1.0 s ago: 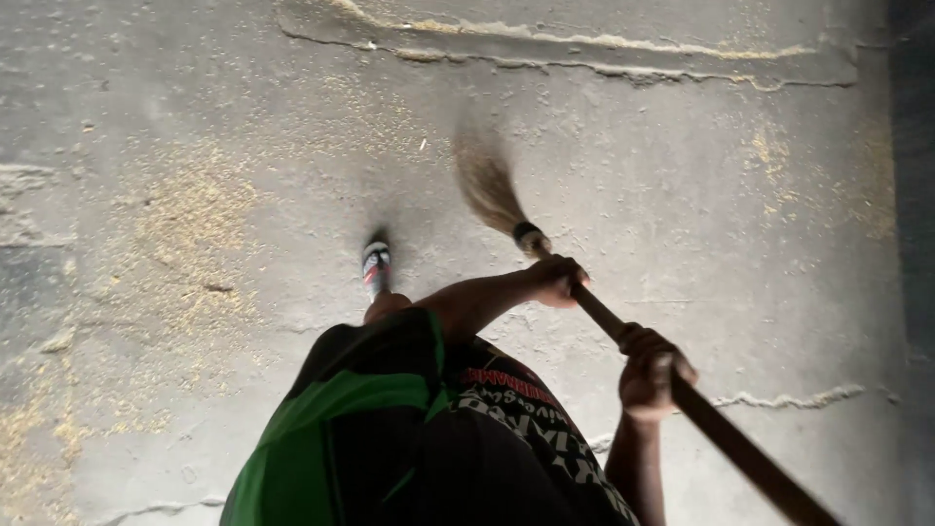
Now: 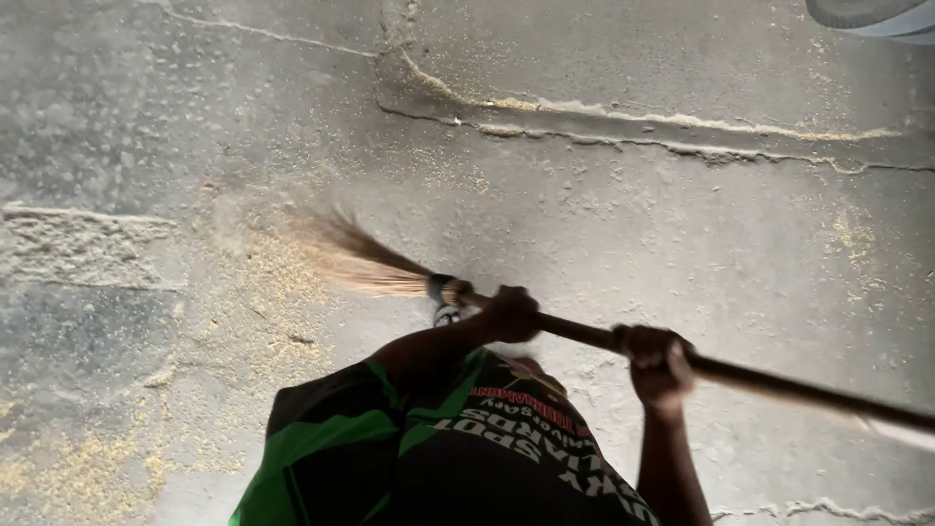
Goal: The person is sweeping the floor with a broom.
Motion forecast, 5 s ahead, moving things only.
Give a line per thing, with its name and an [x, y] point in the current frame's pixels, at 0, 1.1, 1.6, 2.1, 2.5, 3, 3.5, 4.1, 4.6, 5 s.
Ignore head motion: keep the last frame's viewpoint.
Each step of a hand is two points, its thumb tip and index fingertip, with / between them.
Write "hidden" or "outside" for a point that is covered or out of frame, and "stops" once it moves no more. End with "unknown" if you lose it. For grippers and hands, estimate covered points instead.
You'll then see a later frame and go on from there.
straw broom with long wooden handle: [581, 333] [613, 254] [700, 261] [546, 209] [551, 159] [607, 148] [602, 116] [780, 152] [671, 117] [724, 80]
left hand: [533, 328]/[520, 325] [564, 256]/[543, 260] [680, 255]/[667, 251] [508, 223]/[505, 221] [509, 179]/[502, 177] [585, 169]/[579, 163] [559, 145]/[547, 148] [751, 176]/[753, 170] [629, 143]/[625, 132] [679, 103]/[659, 105]
right hand: [673, 347]/[653, 364] [703, 251]/[673, 263] [756, 267]/[735, 273] [578, 182]/[572, 193] [616, 123]/[590, 138] [633, 108]/[620, 121] [683, 80]/[660, 94] [813, 110]/[799, 119] [737, 77]/[715, 97] [850, 37]/[813, 64]

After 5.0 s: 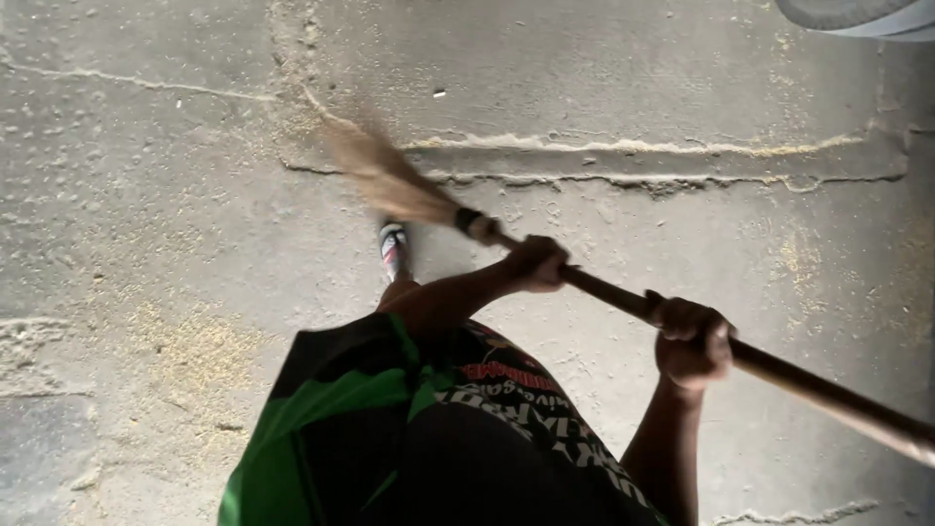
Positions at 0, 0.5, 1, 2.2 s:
straw broom with long wooden handle: [606, 291] [493, 207] [460, 179] [462, 168]
left hand: [571, 275]/[552, 271] [469, 208]/[463, 206] [441, 194]/[427, 198] [459, 177]/[453, 179]
right hand: [720, 328]/[684, 338] [480, 201]/[479, 209] [516, 138]/[500, 172] [443, 157]/[452, 175]

